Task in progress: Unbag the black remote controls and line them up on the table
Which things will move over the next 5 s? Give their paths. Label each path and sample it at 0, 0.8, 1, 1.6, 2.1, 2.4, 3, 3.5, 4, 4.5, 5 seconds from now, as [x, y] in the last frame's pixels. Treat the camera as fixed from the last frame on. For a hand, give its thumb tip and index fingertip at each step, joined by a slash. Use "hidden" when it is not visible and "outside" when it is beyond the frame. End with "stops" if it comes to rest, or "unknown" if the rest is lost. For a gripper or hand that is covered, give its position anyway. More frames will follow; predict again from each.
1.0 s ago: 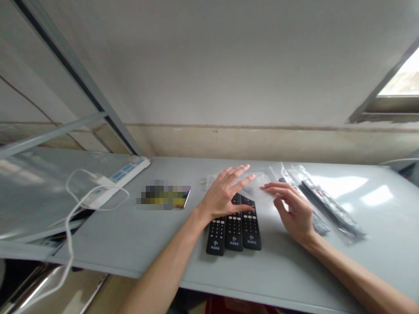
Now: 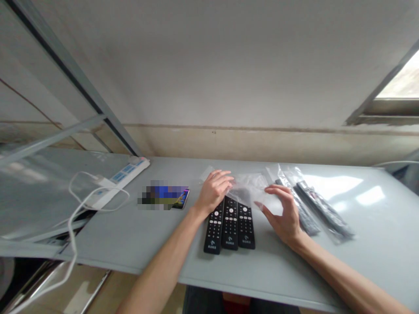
clear plastic sleeve: [236, 184] [238, 183] [237, 184] [230, 184] [223, 186] [223, 185] [220, 185] stops
left hand: [231, 185]/[234, 189] [233, 185]/[233, 184] [234, 185]/[234, 186] [227, 190]/[244, 180] [242, 196]/[247, 192] [243, 195]/[244, 193] [244, 196]/[246, 193] [244, 198]/[246, 190] [241, 196]/[243, 193] [245, 200]/[244, 201] [241, 196]/[240, 196]
right hand: [260, 201]/[267, 191] [263, 198]/[267, 189] [263, 197]/[261, 193] [261, 200]/[261, 206] [253, 206]/[244, 202] [254, 212]/[242, 212] [255, 206]/[241, 201] [247, 212]/[234, 200] [244, 216]/[234, 201] [243, 222]/[232, 209] [253, 208]/[243, 203]

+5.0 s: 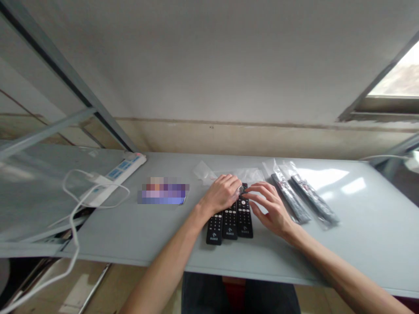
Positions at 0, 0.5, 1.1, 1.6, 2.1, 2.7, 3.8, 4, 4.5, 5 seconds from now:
black remote control: [244, 212] [249, 211] [282, 194] [260, 198] [262, 189] [263, 184] [258, 177] [260, 178] [246, 184] [232, 184]
clear plastic sleeve: [218, 179] [217, 179] [215, 177] [215, 175] [215, 176] [215, 177] [236, 177] [238, 180] [242, 183] [238, 183]
left hand: [240, 191]/[239, 191] [237, 190]/[240, 188] [234, 183]/[237, 183] [233, 182]/[237, 182] [235, 182]/[237, 183] [234, 182]/[236, 183] [238, 185]/[240, 164] [230, 184]/[235, 170] [231, 186]/[234, 184] [231, 185]/[235, 177]
right hand: [252, 202]/[242, 198] [253, 227]/[255, 209] [300, 179]/[293, 172] [281, 179]/[273, 182] [288, 175]/[281, 178] [290, 174]/[284, 177] [286, 173]/[290, 176] [289, 171]/[293, 175] [273, 179]/[273, 181] [270, 183]/[262, 189]

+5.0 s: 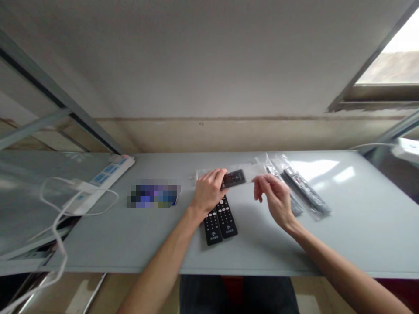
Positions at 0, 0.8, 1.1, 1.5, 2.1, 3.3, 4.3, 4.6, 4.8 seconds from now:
black remote control: [223, 181] [274, 181] [262, 190] [273, 188] [275, 191] stops
clear plastic sleeve: [228, 181] [276, 172] [259, 184] [271, 183] [272, 186] stops
clear plastic sleeve: hidden hidden hidden hidden [230, 175] [253, 187] [224, 179] [219, 176] [217, 176]
left hand: [223, 183]/[227, 175] [238, 192]/[240, 188] [231, 187]/[234, 187] [231, 191]/[237, 180] [229, 189]/[232, 188] [233, 192]/[239, 166] [217, 173]/[225, 162] [223, 179]/[233, 174] [217, 175]/[227, 173]
right hand: [261, 179]/[254, 185] [279, 165]/[283, 158] [253, 184]/[261, 159] [267, 181]/[262, 159] [238, 190]/[235, 178] [237, 199]/[229, 184] [247, 188]/[242, 189] [248, 187]/[242, 187] [250, 185]/[247, 186]

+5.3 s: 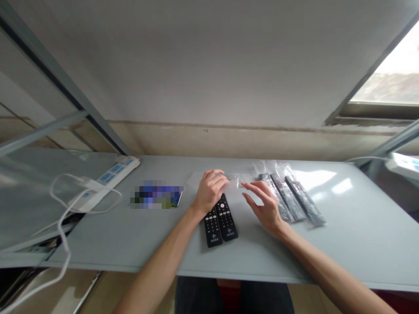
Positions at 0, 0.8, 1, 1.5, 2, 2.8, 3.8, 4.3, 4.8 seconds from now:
black remote control: [225, 215] [225, 215] [225, 215] [225, 215] [225, 215] [225, 215] [250, 204] [256, 182] [257, 176]
clear plastic sleeve: [215, 181] [215, 184] [215, 184] [215, 184] [213, 184] [208, 181] stops
left hand: [229, 184]/[229, 185] [233, 190]/[240, 184] [236, 191]/[240, 186] [234, 192]/[239, 188] [229, 189]/[237, 186] [226, 188]/[232, 186] [228, 185]/[234, 180] [226, 184]/[233, 180] [228, 182]/[230, 179]
right hand: [247, 195]/[242, 184] [243, 197]/[239, 198] [244, 196]/[240, 198] [243, 199]/[237, 200] [241, 203]/[230, 200] [235, 221]/[233, 207] [266, 199]/[266, 199] [273, 166]/[274, 174] [278, 169]/[275, 172]

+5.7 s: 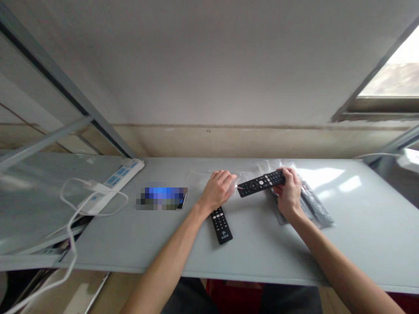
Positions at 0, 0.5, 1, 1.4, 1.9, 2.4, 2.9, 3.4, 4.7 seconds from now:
black remote control: [262, 182] [265, 181] [261, 181] [252, 183] [244, 184] [237, 185] [230, 184] [239, 181] [279, 191]
clear plastic sleeve: [211, 181] [212, 179] [212, 181] [212, 183] [224, 183] [232, 185] [235, 183] [245, 178] [277, 185]
left hand: [236, 184]/[237, 181] [235, 182]/[234, 185] [238, 185]/[238, 182] [232, 187]/[234, 182] [241, 192]/[244, 173] [232, 187]/[235, 183] [233, 188]/[236, 177] [235, 188]/[237, 176] [228, 186]/[234, 179]
right hand: [283, 168]/[280, 173] [287, 170]/[284, 173] [281, 170]/[279, 175] [268, 175]/[269, 177] [261, 180]/[269, 179] [262, 182]/[266, 182] [261, 186]/[255, 194] [246, 186]/[243, 187] [268, 190]/[260, 167]

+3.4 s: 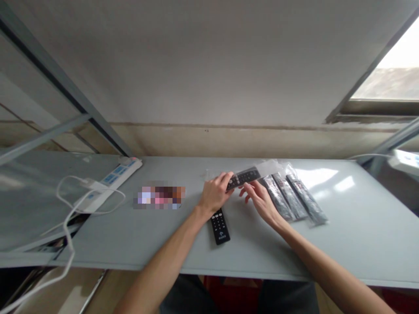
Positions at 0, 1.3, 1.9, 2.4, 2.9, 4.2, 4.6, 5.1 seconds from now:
black remote control: [236, 180] [275, 190] [273, 193] stops
clear plastic sleeve: [242, 177] [273, 184] [271, 188] stops
clear plastic sleeve: hidden [234, 175] [233, 178] [227, 166] [236, 188] [215, 180] [211, 180] [209, 179]
left hand: [232, 187]/[234, 175] [225, 185]/[231, 178] [226, 184]/[230, 189] [238, 188]/[240, 174] [222, 178]/[235, 165] [233, 183]/[234, 185] [224, 183]/[239, 175] [236, 191]/[235, 190]
right hand: [243, 185]/[240, 185] [265, 189]/[257, 166] [244, 193]/[237, 182] [243, 193]/[239, 172] [240, 198]/[237, 177] [241, 193]/[235, 192] [244, 191]/[235, 189] [236, 201]/[224, 195]

